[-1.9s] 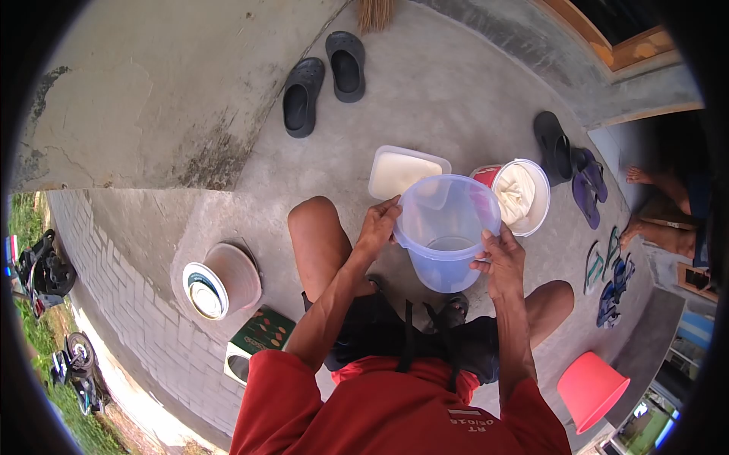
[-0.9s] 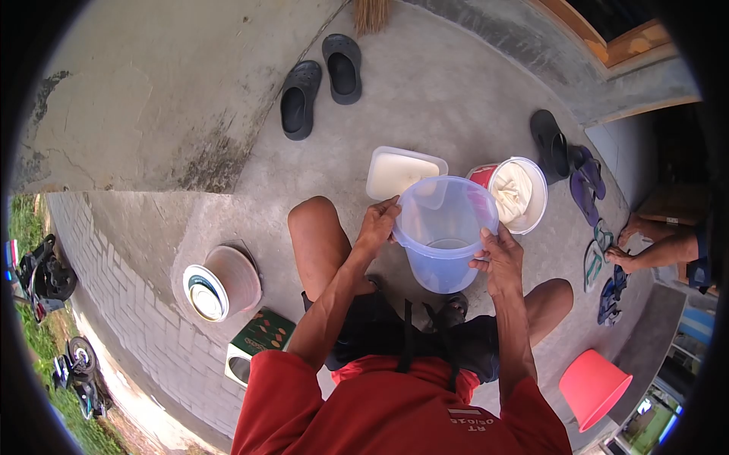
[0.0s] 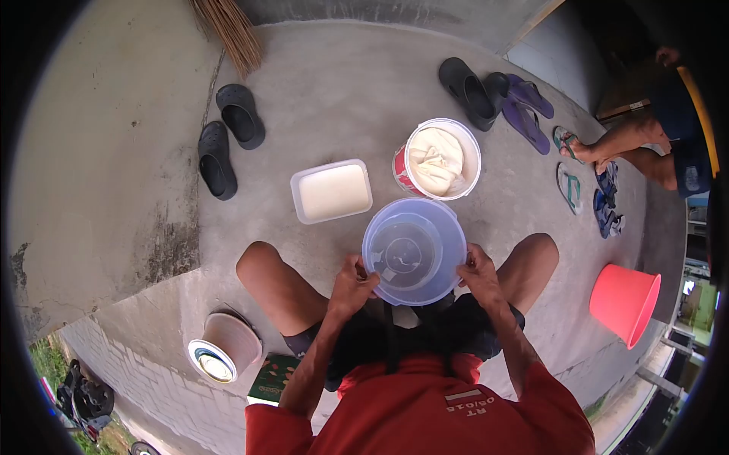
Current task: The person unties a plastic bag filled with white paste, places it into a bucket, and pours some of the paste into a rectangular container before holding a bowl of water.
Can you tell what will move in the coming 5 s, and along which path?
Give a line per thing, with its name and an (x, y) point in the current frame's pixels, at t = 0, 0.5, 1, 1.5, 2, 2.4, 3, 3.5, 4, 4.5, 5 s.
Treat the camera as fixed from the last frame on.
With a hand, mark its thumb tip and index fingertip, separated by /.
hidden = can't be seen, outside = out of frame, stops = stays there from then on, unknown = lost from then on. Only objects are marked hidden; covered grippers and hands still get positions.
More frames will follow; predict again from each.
translucent blue plastic bucket: (413, 251) (464, 251) (497, 216) (510, 203) stops
rectangular container of white paste: (331, 191) (331, 191) (331, 191) (331, 191) (331, 191) (336, 189) (358, 181) (359, 180) (360, 180) (366, 189) (364, 189)
left hand: (379, 272)/(366, 265) (444, 271)/(430, 264) (491, 236)/(477, 229) (507, 234)/(495, 224) (316, 203)/(313, 199) (305, 207)/(309, 215) (358, 216)/(364, 214) (357, 218)/(361, 217) (337, 202)/(334, 192) (344, 215)/(342, 205) (346, 215)/(344, 208)
right hand: (459, 266)/(459, 247) (508, 265)/(509, 252) (540, 227)/(539, 215) (549, 199)/(546, 187) (554, 192)/(555, 184) (554, 157)/(555, 148) (501, 166)/(496, 155) (415, 234)/(420, 229) (383, 209)/(387, 194) (395, 212)/(392, 197) (398, 208)/(395, 193)

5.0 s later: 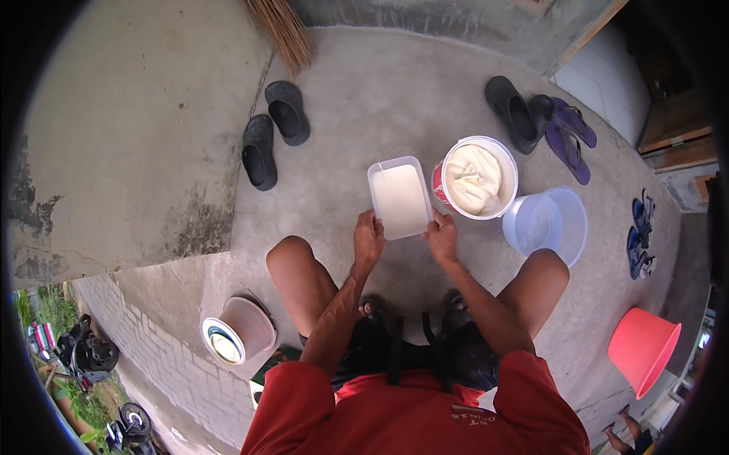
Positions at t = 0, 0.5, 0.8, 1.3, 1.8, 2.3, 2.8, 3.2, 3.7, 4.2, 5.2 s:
left hand: (379, 221)/(377, 214) (375, 216)/(373, 207) (343, 198)/(336, 182) (316, 212)/(312, 209) (319, 210)/(314, 210) (311, 211)/(306, 215) (312, 212)/(305, 214) (311, 210)/(306, 215) (315, 209)/(310, 213) (328, 202)/(323, 200) (314, 206)/(304, 210)
right hand: (431, 222)/(430, 206) (424, 218)/(425, 206) (445, 225)/(444, 235) (511, 171)/(513, 170) (509, 166)/(516, 156) (513, 140)/(530, 135) (513, 137)/(521, 134) (510, 140)/(516, 140) (509, 144)/(507, 149) (505, 148)/(500, 148) (508, 142)/(504, 151)

